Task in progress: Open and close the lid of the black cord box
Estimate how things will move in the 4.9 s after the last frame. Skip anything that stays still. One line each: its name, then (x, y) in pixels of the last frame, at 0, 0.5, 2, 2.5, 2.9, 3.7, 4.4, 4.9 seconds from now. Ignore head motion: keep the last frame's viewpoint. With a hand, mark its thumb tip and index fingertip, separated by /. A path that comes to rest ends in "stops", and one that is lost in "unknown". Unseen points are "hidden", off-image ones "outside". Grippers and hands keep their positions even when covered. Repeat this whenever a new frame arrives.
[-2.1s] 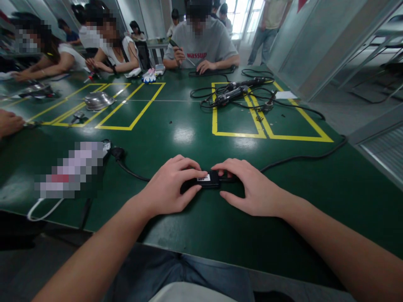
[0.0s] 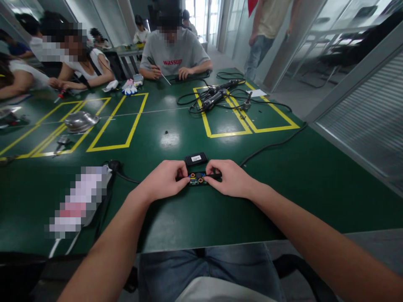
left hand: (188, 179)/(184, 182) (184, 179)/(183, 181) (182, 174)/(181, 176) (183, 177)/(181, 179) (182, 177)/(181, 180) (184, 176)/(183, 180) (180, 164)/(184, 153) (181, 159)/(183, 155)
right hand: (206, 179)/(209, 178) (210, 175)/(211, 179) (212, 171)/(209, 173) (210, 173)/(209, 176) (210, 173)/(210, 177) (209, 173)/(211, 178) (208, 170)/(207, 158) (210, 170)/(209, 156)

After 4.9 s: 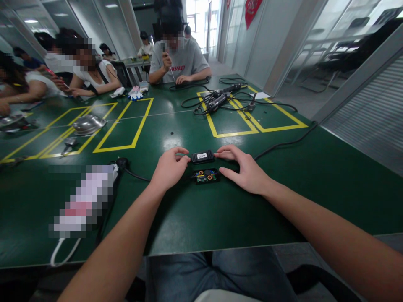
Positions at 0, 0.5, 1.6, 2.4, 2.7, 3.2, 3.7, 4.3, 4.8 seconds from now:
black box lid with white label: (202, 157) (202, 160) (203, 175) (206, 173) (208, 173) (216, 169) (215, 172) (213, 175) (192, 156)
black cord box with circuit board: (206, 176) (206, 176) (206, 176) (207, 178) (208, 178) (215, 174) (214, 175) (213, 177) (207, 175)
left hand: (187, 159)/(189, 155) (186, 146)/(183, 155) (204, 183)/(209, 171) (207, 181)/(212, 170) (208, 182)/(211, 170) (209, 181)/(210, 171) (212, 181)/(210, 175) (212, 184)/(210, 177) (195, 162)/(197, 153)
right hand: (218, 169)/(216, 155) (223, 167)/(218, 154) (225, 173)/(216, 165) (213, 180)/(210, 170) (214, 179)/(211, 170) (218, 181)/(219, 176) (220, 182)/(217, 177) (217, 183)/(218, 179) (213, 184)/(213, 169)

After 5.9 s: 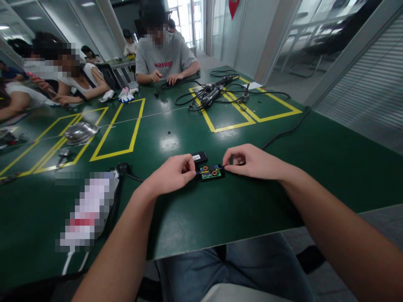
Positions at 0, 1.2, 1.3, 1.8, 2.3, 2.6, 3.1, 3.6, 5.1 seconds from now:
black box lid with white label: (196, 159) (206, 164) (210, 171) stops
left hand: (194, 174)/(192, 176) (206, 172)/(212, 161) (209, 178)/(216, 168) (208, 181)/(215, 168) stops
right hand: (223, 170)/(224, 170) (231, 175)/(219, 160) (232, 175)/(219, 159) (223, 176)/(216, 168) (218, 177)/(214, 171) stops

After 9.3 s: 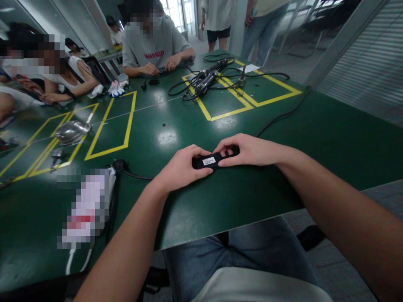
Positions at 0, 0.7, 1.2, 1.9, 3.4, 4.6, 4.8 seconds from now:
black box lid with white label: (208, 161) (208, 160) (208, 161) (195, 150) (196, 150) (207, 160) (202, 151)
left hand: (210, 171)/(212, 159) (210, 171)/(211, 159) (210, 170)/(212, 159) (192, 158)/(192, 156) (192, 159)/(195, 160) (209, 167)/(211, 155) (200, 158)/(199, 151)
right hand: (215, 167)/(212, 160) (215, 167)/(211, 160) (216, 166)/(212, 159) (219, 164)/(221, 160) (221, 160)/(222, 162) (216, 162)/(214, 155) (216, 155)/(216, 147)

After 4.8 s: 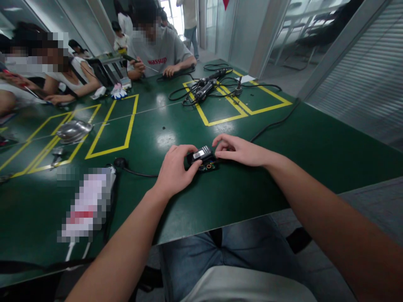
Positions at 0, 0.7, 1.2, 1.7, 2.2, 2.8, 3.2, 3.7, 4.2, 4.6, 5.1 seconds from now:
black box lid with white label: (198, 154) (190, 153) (190, 153) (190, 153) (190, 153) (190, 151) (203, 163) (204, 163) (201, 157) (187, 153) (186, 152)
left hand: (197, 161)/(196, 154) (192, 169)/(190, 169) (190, 166)/(190, 170) (190, 166)/(189, 170) (189, 168)/(190, 171) (189, 157)/(189, 148) (204, 171)/(206, 159) (203, 172)/(205, 159) (200, 164)/(199, 151) (184, 157)/(183, 157) (194, 169)/(192, 171)
right hand: (211, 158)/(211, 151) (214, 164)/(214, 164) (214, 161)/(215, 162) (214, 161)/(215, 163) (216, 162)/(215, 164) (219, 152)/(213, 152) (215, 152)/(213, 155) (210, 157)/(210, 160) (212, 151)/(214, 159) (214, 165)/(216, 163) (215, 165)/(214, 164)

